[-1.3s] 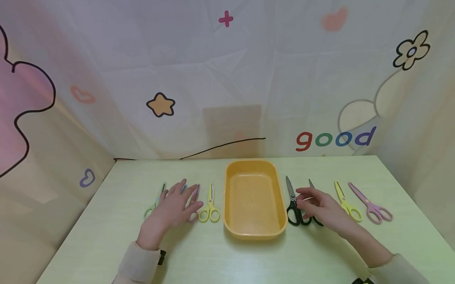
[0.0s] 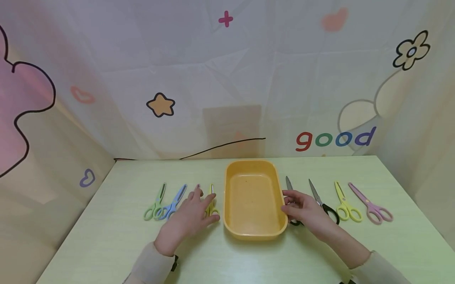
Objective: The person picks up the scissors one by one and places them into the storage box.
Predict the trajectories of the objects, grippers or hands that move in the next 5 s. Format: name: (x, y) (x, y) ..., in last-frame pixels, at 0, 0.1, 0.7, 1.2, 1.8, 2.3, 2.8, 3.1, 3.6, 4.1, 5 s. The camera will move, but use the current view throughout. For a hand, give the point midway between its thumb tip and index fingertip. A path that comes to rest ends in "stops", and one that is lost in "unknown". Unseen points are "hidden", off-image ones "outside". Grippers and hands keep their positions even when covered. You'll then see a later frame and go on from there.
small yellow scissors: (211, 205) (211, 205) (211, 205) (210, 204) (211, 203) (209, 197) (204, 187) (205, 182) (219, 181) (237, 187) (254, 197)
left hand: (221, 201) (222, 202) (223, 208) (220, 209) (221, 207) (218, 201) (213, 189) (216, 187) (229, 187) (246, 193) (259, 202)

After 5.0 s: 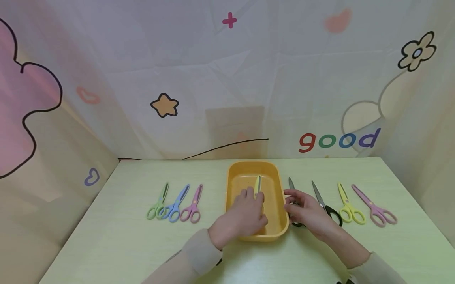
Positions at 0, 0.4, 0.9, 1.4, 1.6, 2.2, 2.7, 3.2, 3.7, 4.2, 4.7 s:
small yellow scissors: (257, 198) (260, 200) (264, 201) stops
left hand: (262, 202) (264, 204) (268, 204) (270, 205) (272, 204) (268, 199) (259, 194) (246, 192) (219, 190) (205, 195) (204, 201)

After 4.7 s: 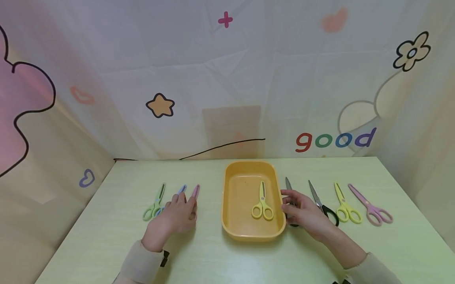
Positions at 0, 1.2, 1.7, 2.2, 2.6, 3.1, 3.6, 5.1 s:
small pink scissors: (192, 205) (197, 203) (197, 203) (198, 203) (199, 198) (200, 190) (204, 183) (242, 189)
left hand: (201, 202) (209, 207) (209, 207) (210, 206) (210, 201) (211, 194) (216, 188) (250, 195)

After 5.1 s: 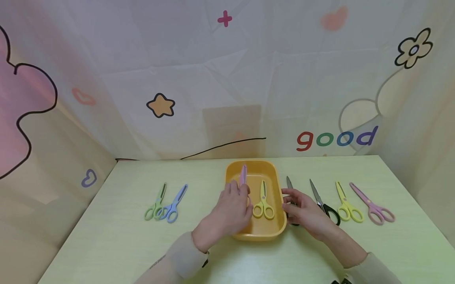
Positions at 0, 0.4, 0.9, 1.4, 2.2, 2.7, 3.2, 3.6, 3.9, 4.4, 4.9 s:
small pink scissors: (242, 189) (246, 196) (245, 200) stops
left hand: (250, 195) (253, 200) (250, 202) (250, 205) (255, 202) (259, 200) (247, 195) (235, 190) (224, 185) (206, 190) (197, 198)

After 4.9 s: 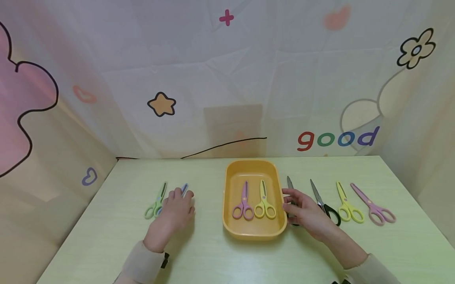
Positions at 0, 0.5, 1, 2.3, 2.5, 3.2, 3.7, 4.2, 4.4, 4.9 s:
small blue scissors: (175, 204) (176, 203) (185, 203) (188, 202) (189, 202) (190, 203) (191, 200) (193, 196) (195, 193) (205, 185)
left hand: (198, 198) (196, 200) (203, 200) (204, 205) (203, 206) (201, 208) (203, 205) (205, 201) (206, 198) (217, 191)

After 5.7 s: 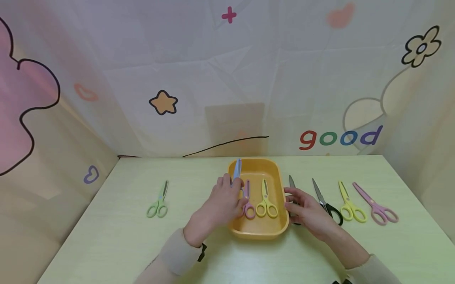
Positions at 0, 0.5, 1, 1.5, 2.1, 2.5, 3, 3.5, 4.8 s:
small blue scissors: (235, 181) (247, 187) (249, 197) (247, 199) (241, 199) stops
left hand: (245, 189) (256, 195) (256, 200) (254, 203) (253, 200) (250, 193) (235, 188) (215, 191) (177, 202)

